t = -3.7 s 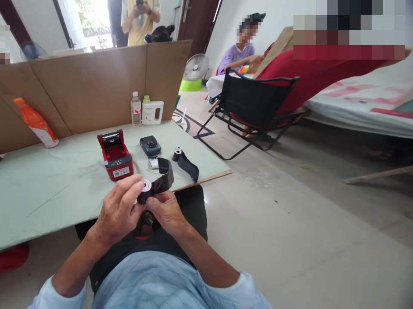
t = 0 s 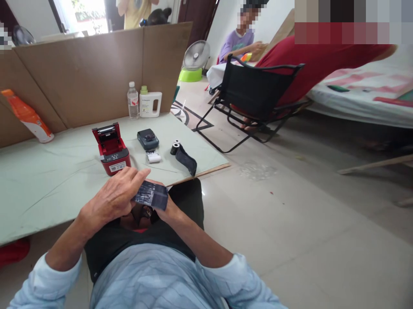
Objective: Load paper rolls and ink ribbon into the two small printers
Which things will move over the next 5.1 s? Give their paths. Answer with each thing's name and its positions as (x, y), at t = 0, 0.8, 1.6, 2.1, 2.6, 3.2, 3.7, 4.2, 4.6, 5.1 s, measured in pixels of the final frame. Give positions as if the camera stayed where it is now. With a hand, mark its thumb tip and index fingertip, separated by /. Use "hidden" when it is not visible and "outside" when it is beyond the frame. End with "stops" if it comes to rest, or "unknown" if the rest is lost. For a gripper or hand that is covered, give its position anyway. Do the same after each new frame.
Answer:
black ink ribbon roll with white core: (139, 193) (136, 177) (138, 174) (139, 173) (137, 177) (138, 176) (139, 173) (136, 178) (139, 178) (140, 184)
left hand: (134, 197)/(149, 172) (138, 190)/(133, 158) (140, 190)/(130, 147) (143, 182)/(129, 158) (139, 188)/(131, 157) (139, 188)/(131, 155) (139, 188)/(128, 151) (138, 190)/(142, 160) (141, 189)/(135, 156) (137, 188)/(152, 164)

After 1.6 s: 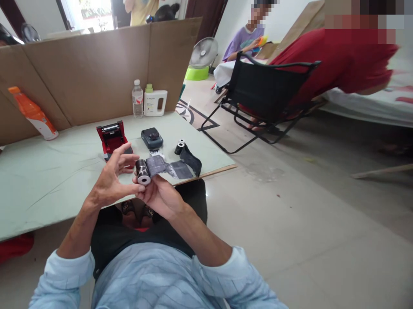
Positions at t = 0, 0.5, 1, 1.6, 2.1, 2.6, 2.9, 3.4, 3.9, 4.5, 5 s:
black ink ribbon roll with white core: (143, 173) (143, 172) (141, 175) (143, 174) (144, 171) (140, 176) (143, 176) (144, 182) (143, 188) (144, 174) (140, 176)
left hand: (144, 188)/(134, 145) (147, 181)/(133, 156) (143, 186)/(135, 155) (143, 186)/(136, 153) (143, 186)/(133, 148) (142, 188)/(147, 158) (144, 187)/(139, 154) (141, 186)/(156, 163) (136, 187)/(156, 167) (143, 187)/(141, 155) (139, 189)/(139, 156)
right hand: (145, 170)/(139, 174) (144, 171)/(140, 173) (147, 178)/(142, 185) (151, 176)/(142, 185) (149, 170)/(137, 173) (147, 181)/(146, 185) (152, 177)/(140, 182) (146, 176)/(141, 176) unknown

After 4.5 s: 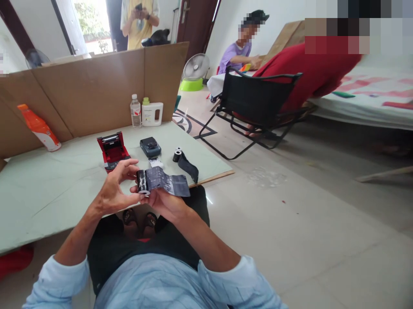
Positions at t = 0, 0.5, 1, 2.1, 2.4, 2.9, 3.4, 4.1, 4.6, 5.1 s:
black ink ribbon roll with white core: (143, 182) (140, 185) (140, 193) (127, 203) (125, 206) (126, 206) (126, 212) (139, 204) (152, 200) (157, 209)
left hand: (143, 195)/(140, 164) (139, 197)/(138, 165) (132, 196)/(147, 183) (130, 216)/(121, 188) (130, 219)/(122, 192) (129, 218)/(128, 193) (129, 222)/(128, 198) (141, 218)/(132, 187) (152, 213)/(153, 186) (146, 199)/(158, 193)
right hand: (145, 185)/(138, 183) (145, 185)/(133, 183) (138, 195)/(137, 190) (126, 203)/(121, 201) (123, 209)/(121, 208) (125, 211)/(126, 205) (124, 215)/(124, 213) (143, 203)/(132, 200) (159, 201)/(144, 197) unknown

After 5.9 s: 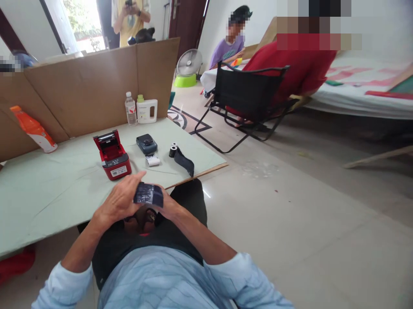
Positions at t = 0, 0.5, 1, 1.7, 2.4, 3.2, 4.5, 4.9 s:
black ink ribbon roll with white core: (140, 194) (139, 204) (136, 198) (133, 186) (140, 189) (135, 188) (129, 189) (133, 188)
left hand: (139, 199)/(146, 178) (128, 202)/(140, 187) (127, 197)/(137, 180) (135, 197)/(135, 170) (128, 190)/(142, 179) (135, 199)/(137, 182) (129, 196)/(129, 184) (133, 201)/(124, 179)
right hand: (143, 192)/(140, 193) (132, 198)/(134, 197) (125, 194)/(130, 194) (134, 188)/(129, 188) (134, 184)/(136, 187) (140, 189)/(131, 187) (126, 195)/(124, 188) (130, 197)/(128, 187)

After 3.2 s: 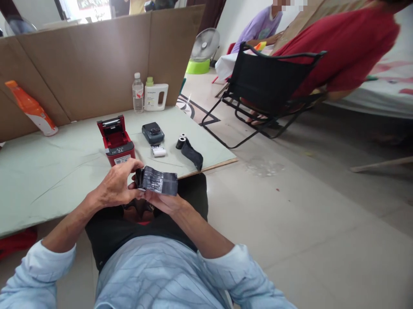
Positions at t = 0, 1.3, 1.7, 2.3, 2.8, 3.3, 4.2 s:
black ink ribbon roll with white core: (140, 179) (134, 179) (138, 178) (137, 149) (132, 153) (122, 177) (130, 198)
left hand: (139, 190)/(143, 173) (133, 187)/(135, 174) (138, 192)/(129, 168) (110, 148)/(102, 142) (115, 148)/(113, 150) (117, 174)/(123, 166) (123, 201)/(129, 184)
right hand: (146, 180)/(135, 177) (130, 186)/(127, 178) (135, 188)/(132, 177) (136, 155)/(136, 151) (134, 160)/(132, 152) (126, 185)/(116, 172) (135, 197)/(122, 190)

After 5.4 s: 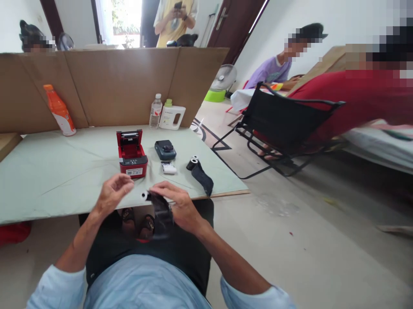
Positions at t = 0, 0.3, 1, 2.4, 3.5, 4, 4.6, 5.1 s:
black ink ribbon roll with white core: (149, 197) (133, 157) (130, 159) hidden hidden hidden hidden hidden
red and black printer: (132, 157) (132, 157) (128, 158) (130, 156) (131, 158) (103, 148) (89, 152) (88, 153)
left hand: (134, 187)/(131, 179) (128, 168)/(121, 153) (129, 173)/(126, 156) (122, 137)/(121, 131) (125, 171)/(123, 154) (100, 164)/(95, 145) (84, 161)/(75, 146) unknown
right hand: (155, 197)/(145, 189) (144, 156)/(134, 152) (140, 154)/(129, 153) (141, 169)/(132, 164) (137, 171)/(139, 151) (109, 162)/(110, 147) (103, 161)/(103, 152) (167, 142)/(170, 144)

